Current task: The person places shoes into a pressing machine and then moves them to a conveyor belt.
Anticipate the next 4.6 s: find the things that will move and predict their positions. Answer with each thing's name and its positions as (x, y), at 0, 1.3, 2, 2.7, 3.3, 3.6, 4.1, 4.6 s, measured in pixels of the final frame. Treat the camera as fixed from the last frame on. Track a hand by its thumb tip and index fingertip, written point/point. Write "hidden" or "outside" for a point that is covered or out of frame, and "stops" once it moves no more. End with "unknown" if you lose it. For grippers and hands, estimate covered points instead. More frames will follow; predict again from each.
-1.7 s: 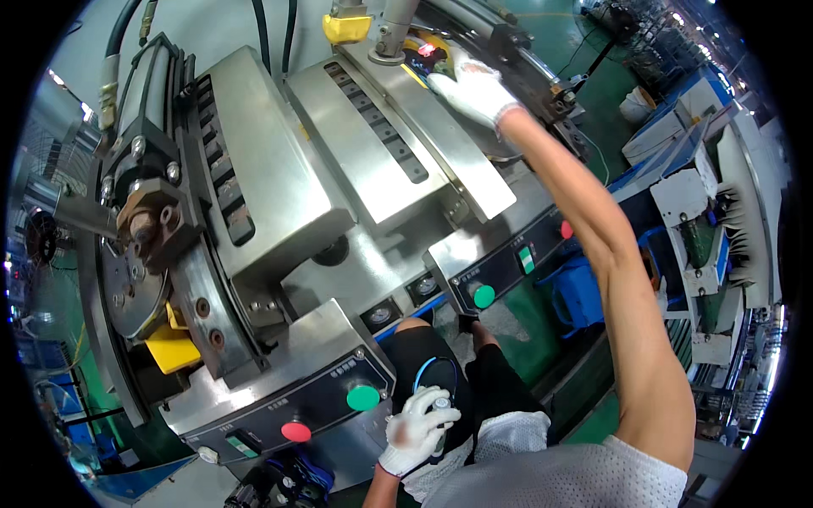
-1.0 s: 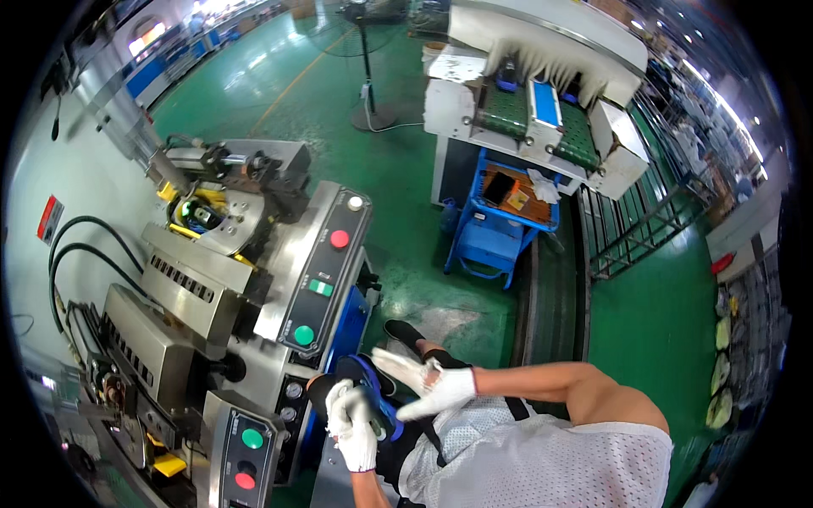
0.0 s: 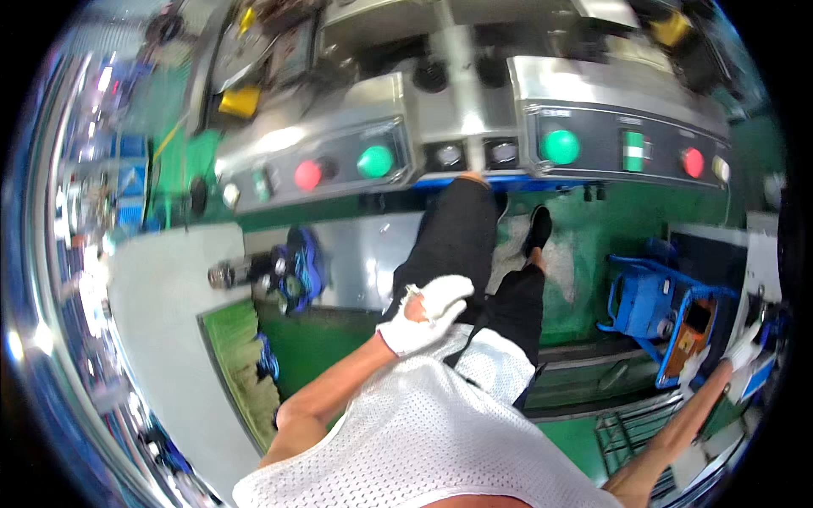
black and blue sneaker: (266, 358) (291, 333) (454, 258) (471, 235) (275, 78) (331, 11) (340, 10) (302, 20)
black and blue sneaker: hidden hidden (308, 23) (240, 57) (356, 262) (359, 266) (359, 265) (349, 255)
left hand: (464, 307)/(469, 291) (338, 340)/(330, 334) (293, 32)/(276, 14) (228, 53)/(196, 46) (364, 283)/(342, 267) (368, 285)/(348, 269) (368, 283)/(347, 265) (358, 271)/(332, 255)
right hand: (756, 318)/(752, 331) (411, 318)/(414, 276) (480, 301)/(482, 265) (493, 294)/(501, 249) (317, 107)/(310, 74) (321, 5)/outside (320, 14)/outside (450, 192)/(423, 142)

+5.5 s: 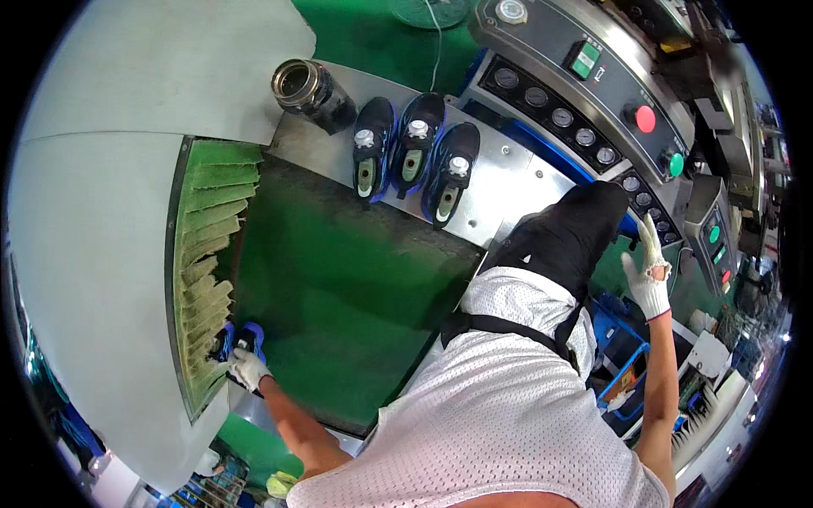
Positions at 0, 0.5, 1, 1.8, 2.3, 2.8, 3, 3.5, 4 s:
black and blue sneaker: hidden hidden hidden (763, 199) (763, 199) (742, 160) (763, 190) (660, 255) (614, 225)
black and blue sneaker: (249, 345) (350, 257) (460, 257) (640, 322) (614, 308) (603, 302) (632, 309) (740, 224) (728, 136)
left hand: (235, 350)/(235, 355) (347, 266)/(327, 252) (420, 259)/(418, 251) (741, 231)/(758, 224) (739, 159)/(746, 154) (739, 128)/(739, 124) (766, 152)/(767, 146) (628, 248)/(645, 253) (595, 240)/(610, 242)
right hand: (628, 258)/(640, 222) (601, 245)/(611, 206) (487, 290)/(502, 242) (630, 339)/(621, 328) (571, 329)/(596, 325) (566, 326)/(584, 322) (623, 326)/(610, 326) (746, 237)/(739, 240) (723, 134)/(725, 145)

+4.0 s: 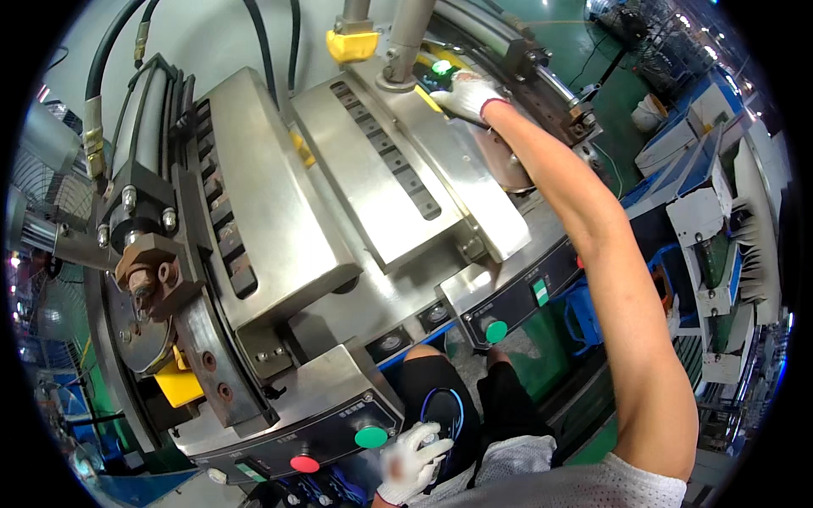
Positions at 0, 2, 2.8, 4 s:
black and blue sneaker: (440, 429) (716, 324) hidden hidden
black and blue sneaker: (346, 486) (346, 486) (400, 448) (716, 262)
left hand: (439, 453)/(450, 443) (429, 462)/(427, 447) (396, 466)/(382, 461) (465, 430)/(462, 420)
right hand: (433, 99)/(452, 90) (729, 312)/(728, 323) (429, 486)/(412, 450) (722, 249)/(716, 250)

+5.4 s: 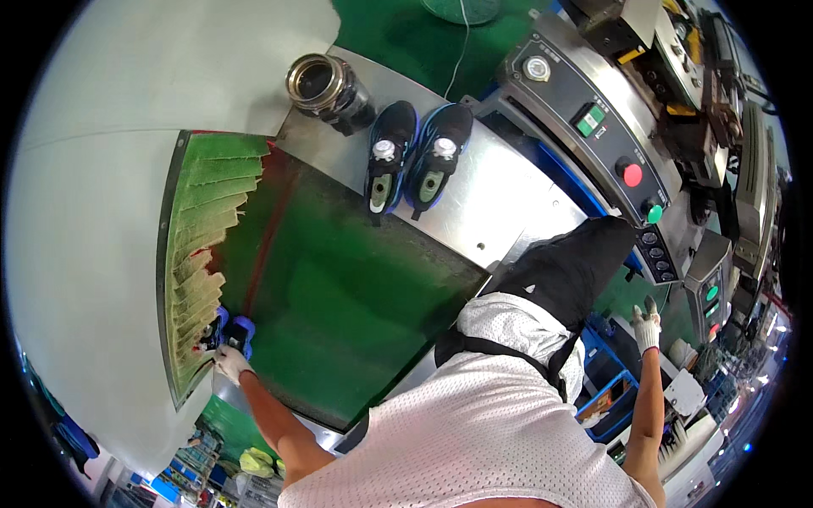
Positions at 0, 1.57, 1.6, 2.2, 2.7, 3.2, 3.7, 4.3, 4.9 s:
black and blue sneaker: hidden outside outside (567, 187) (459, 201) (468, 200) (483, 195) (506, 206) (506, 206)
black and blue sneaker: (236, 340) (668, 325) (669, 324) (693, 275) (688, 21) (669, 19) (693, 32) hidden hidden
left hand: (216, 340)/(217, 347) (658, 14)/outside (659, 12)/outside (521, 208)/(531, 167) (464, 232)/(455, 199) (468, 227)/(462, 191) (474, 223)/(465, 181) (299, 312)/(276, 307) (203, 343)/(202, 350)
right hand: (638, 309)/(649, 296) (644, 353)/(632, 308) (646, 354)/(633, 309) (671, 300)/(664, 276) (685, 10)/(685, 10) (645, 8)/(650, 19) (612, 205)/(646, 178) (497, 275)/(503, 217) (449, 243)/(445, 197)

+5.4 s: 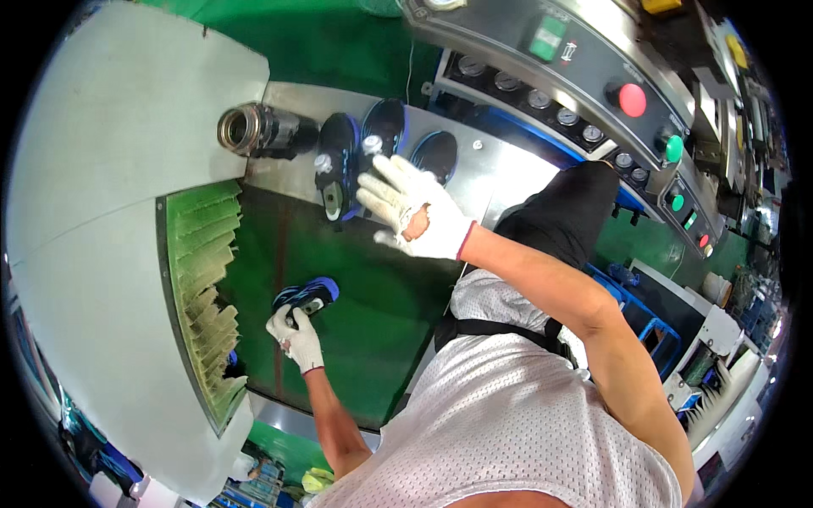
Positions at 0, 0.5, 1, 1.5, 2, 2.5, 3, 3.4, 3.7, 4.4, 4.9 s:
black and blue sneaker: hidden hidden (765, 168) (723, 98) (779, 215) (602, 232) (596, 217) (598, 234) (604, 249) (660, 395) (659, 423)
black and blue sneaker: (306, 297) (535, 214) (643, 282) (617, 288) (644, 280) (738, 119) (720, 88) (718, 88) (718, 88) hidden hidden
left hand: (294, 311)/(286, 309) (525, 243)/(532, 224) (745, 159)/(757, 152) (728, 88)/(726, 81) unknown
right hand: (381, 238)/(364, 191) (513, 258)/(528, 215) (624, 304)/(613, 302) (584, 316)/(603, 311) (623, 297)/(626, 301) (748, 125)/(745, 138) (723, 93)/(724, 106) (643, 172)/(672, 151) (626, 244)/(658, 224) (645, 388)/(650, 399) (665, 416)/(648, 428)

